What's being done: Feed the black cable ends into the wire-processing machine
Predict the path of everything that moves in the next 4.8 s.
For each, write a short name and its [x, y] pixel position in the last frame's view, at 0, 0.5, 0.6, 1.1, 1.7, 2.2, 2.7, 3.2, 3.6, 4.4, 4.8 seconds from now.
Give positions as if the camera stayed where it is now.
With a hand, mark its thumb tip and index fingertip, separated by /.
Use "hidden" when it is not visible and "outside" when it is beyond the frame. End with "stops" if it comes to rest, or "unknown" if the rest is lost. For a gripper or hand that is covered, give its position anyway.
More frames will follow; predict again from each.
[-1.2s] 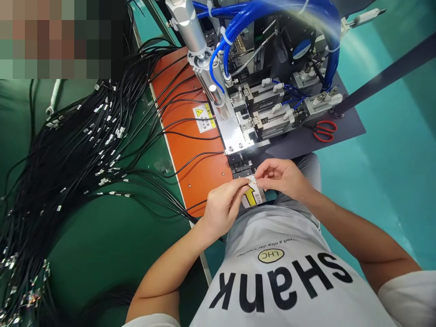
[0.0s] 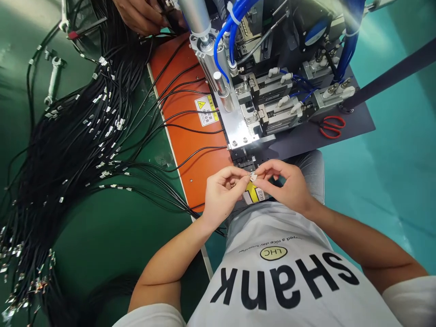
black cable with stripped end: [196, 206] [195, 207] [196, 207] [196, 206] [197, 207] [197, 207] [198, 207] [197, 190] [197, 182] [197, 178] [197, 177]
left hand: [252, 178]/[249, 179] [251, 177]/[249, 182] [251, 177]/[249, 182] [251, 177]/[248, 180] [251, 178]/[250, 181] [252, 178]/[249, 182] [253, 179]/[250, 181] [242, 176]/[248, 169] [239, 166]/[246, 160] stops
right hand: [253, 182]/[256, 177] [259, 175]/[253, 171] [259, 177]/[251, 171] [257, 180]/[251, 177] [255, 178]/[252, 177] [256, 179]/[252, 178] [255, 177]/[255, 180] [260, 163]/[261, 166] [254, 154]/[256, 158] stops

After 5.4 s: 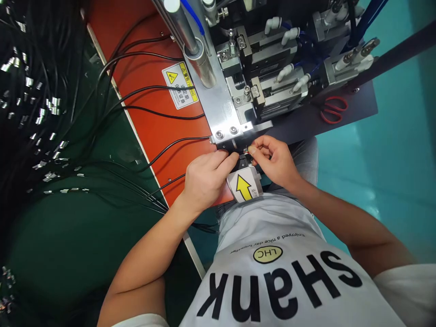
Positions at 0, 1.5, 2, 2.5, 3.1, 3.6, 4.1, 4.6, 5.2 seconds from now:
black cable with stripped end: [172, 181] [172, 184] [171, 183] [175, 187] [170, 164] [153, 129] [162, 124] stops
black cable with stripped end: hidden hidden hidden hidden hidden hidden [155, 209] [123, 217] [76, 215]
left hand: [229, 165]/[239, 156] [227, 166]/[239, 156] [229, 165]/[236, 158] [229, 168]/[238, 158] [209, 190]/[210, 165] [193, 163]/[200, 138] [200, 246]/[201, 239] [193, 253]/[203, 249] [169, 235]/[169, 236]
right hand: [248, 148]/[252, 152] [250, 149]/[251, 152] [261, 155]/[251, 149] [247, 147]/[252, 155] [248, 148]/[251, 155] [280, 145]/[269, 152] unknown

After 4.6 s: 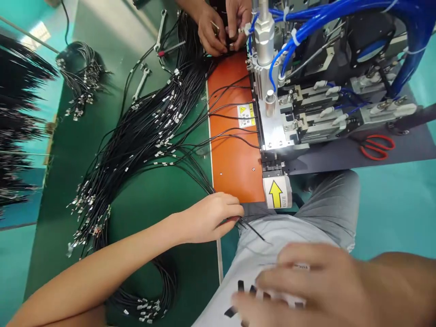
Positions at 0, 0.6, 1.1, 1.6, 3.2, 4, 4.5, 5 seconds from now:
black cable with stripped end: [203, 180] [192, 168] [209, 181] [225, 176] [215, 170] [221, 171] stops
left hand: [234, 219]/[239, 222] [225, 197]/[225, 199] [251, 187]/[257, 184] [275, 182]/[278, 174] [267, 175]/[269, 172] [274, 175]/[273, 175] [277, 176]/[275, 175] [274, 173]/[275, 173]
right hand: [281, 324]/[246, 321] [304, 196]/[284, 190] [285, 190]/[277, 177] [293, 169]/[286, 175] [284, 182]/[280, 178] [275, 180]/[276, 184] stops

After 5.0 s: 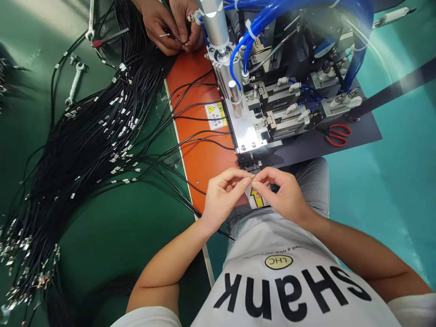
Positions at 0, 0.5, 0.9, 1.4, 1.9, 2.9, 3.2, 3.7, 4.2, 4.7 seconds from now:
right hand: [253, 184]/[255, 188] [254, 184]/[256, 189] [256, 184]/[256, 189] [254, 185]/[255, 188] [258, 182]/[258, 184] [257, 184]/[256, 183] [257, 182]/[256, 182] [258, 181]/[257, 182] [260, 181]/[255, 174] [257, 180]/[253, 178]

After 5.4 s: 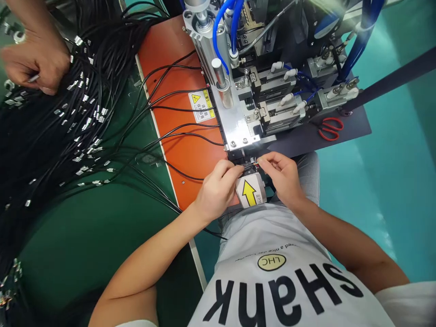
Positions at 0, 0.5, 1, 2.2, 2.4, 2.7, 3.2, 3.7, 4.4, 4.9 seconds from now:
left hand: [236, 178]/[247, 171] [234, 171]/[245, 163] [235, 172]/[245, 162] [236, 172]/[245, 163] [236, 172]/[246, 163] [236, 172]/[246, 163] [234, 172]/[245, 164] stops
right hand: [260, 161]/[260, 166] [256, 156]/[257, 160] [256, 155]/[258, 161] [256, 156]/[258, 161] [259, 162]/[257, 164] [260, 163]/[257, 166] [259, 157]/[256, 155] [257, 157]/[256, 158] [262, 156]/[259, 157] [254, 156]/[258, 161]

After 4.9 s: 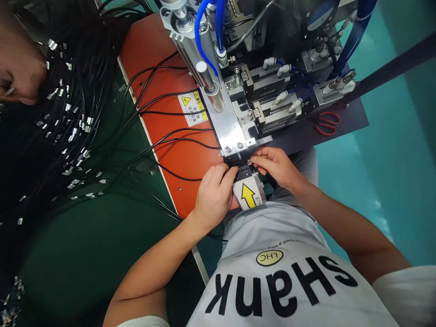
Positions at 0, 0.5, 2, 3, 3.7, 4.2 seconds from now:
black cable with stripped end: [181, 177] [182, 177] [177, 141] stops
black cable with stripped end: hidden hidden [162, 214] [183, 213] [177, 209] [177, 212]
left hand: [232, 179]/[239, 168] [222, 196]/[220, 174] [212, 242]/[213, 241] [252, 213]/[254, 207] [248, 212]/[248, 211] [247, 212]/[248, 211]
right hand: [250, 158]/[255, 163] [250, 159]/[255, 164] [297, 179]/[288, 179] [259, 205]/[251, 193] [260, 209]/[261, 202] [257, 209]/[257, 205]

